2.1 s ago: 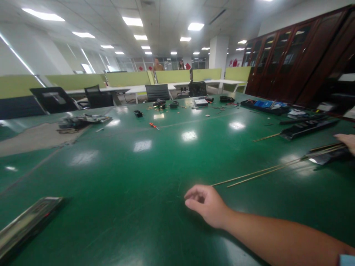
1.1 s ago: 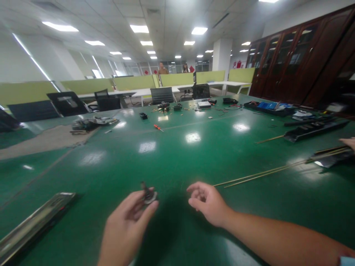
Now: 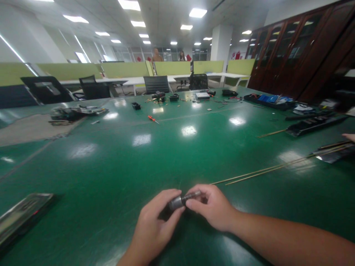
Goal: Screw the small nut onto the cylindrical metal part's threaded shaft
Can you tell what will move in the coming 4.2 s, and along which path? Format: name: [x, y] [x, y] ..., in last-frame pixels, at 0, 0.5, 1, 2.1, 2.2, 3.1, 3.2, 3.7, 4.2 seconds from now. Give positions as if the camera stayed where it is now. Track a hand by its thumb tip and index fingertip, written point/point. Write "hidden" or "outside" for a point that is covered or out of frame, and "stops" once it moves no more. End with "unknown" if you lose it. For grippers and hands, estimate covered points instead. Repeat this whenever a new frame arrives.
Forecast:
right hand: [186, 204]/[186, 202] [186, 202]/[187, 204] [188, 200]/[188, 203] [189, 200]/[188, 202] [189, 199]/[188, 201] [190, 198]/[190, 200] [190, 197]/[190, 200] [190, 197]/[190, 199] [191, 193]/[193, 199]

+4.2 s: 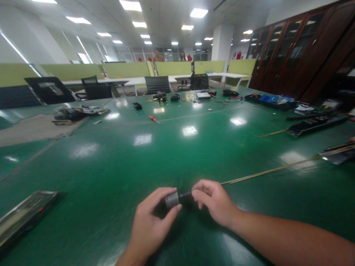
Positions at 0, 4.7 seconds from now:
right hand: [191, 192]/[194, 197] [187, 207]/[186, 192]

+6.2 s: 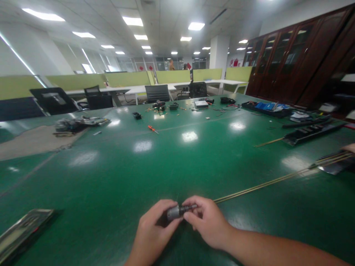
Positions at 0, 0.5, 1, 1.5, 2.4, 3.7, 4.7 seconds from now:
cylindrical metal part with threaded shaft: [177, 211] [177, 212] [177, 212] [176, 212] [174, 212] [172, 212] [170, 212]
left hand: [179, 215]/[177, 208] [179, 216]/[177, 208] [178, 216]/[177, 208] [178, 216]/[176, 208] [176, 216]/[174, 208] [174, 215]/[172, 206] [173, 215]/[169, 206]
right hand: [185, 216]/[181, 209] [185, 215]/[182, 210] [184, 216]/[183, 210] [185, 215]/[185, 211] [185, 212]/[185, 210] [185, 209]/[186, 208] [187, 206]/[187, 206]

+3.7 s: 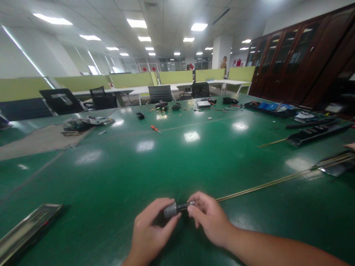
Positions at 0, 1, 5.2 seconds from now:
right hand: [187, 207]/[187, 206] [188, 204]/[189, 204] [181, 234]/[167, 236]

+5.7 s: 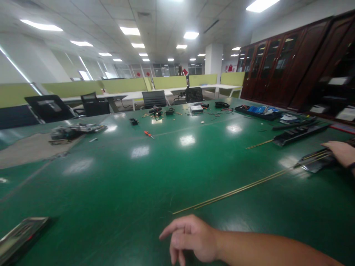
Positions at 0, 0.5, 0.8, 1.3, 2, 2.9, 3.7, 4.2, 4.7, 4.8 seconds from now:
cylindrical metal part with threaded shaft: hidden [128, 203] [164, 211] [170, 216] [172, 221] [171, 222] [171, 223] [169, 223] stops
right hand: [170, 245]/[158, 243] [172, 238]/[167, 231] [177, 215]/[177, 202] [178, 228]/[175, 209] [179, 225]/[176, 220] [179, 226]/[178, 222] stops

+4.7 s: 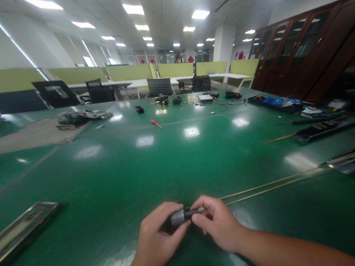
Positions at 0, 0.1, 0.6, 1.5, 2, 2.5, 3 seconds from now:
cylindrical metal part with threaded shaft: [181, 216] [181, 216] [180, 217] [179, 216] [177, 215] [174, 213] [171, 212]
left hand: [185, 220]/[183, 210] [185, 220]/[184, 210] [184, 219]/[183, 211] [183, 218]/[181, 210] [182, 219]/[179, 209] [179, 218]/[177, 207] [176, 214]/[173, 204]
right hand: [192, 219]/[192, 216] [192, 218]/[192, 215] [192, 218]/[192, 216] [192, 215]/[193, 214] [192, 214]/[193, 214] [193, 211]/[194, 213] [195, 207]/[196, 211]

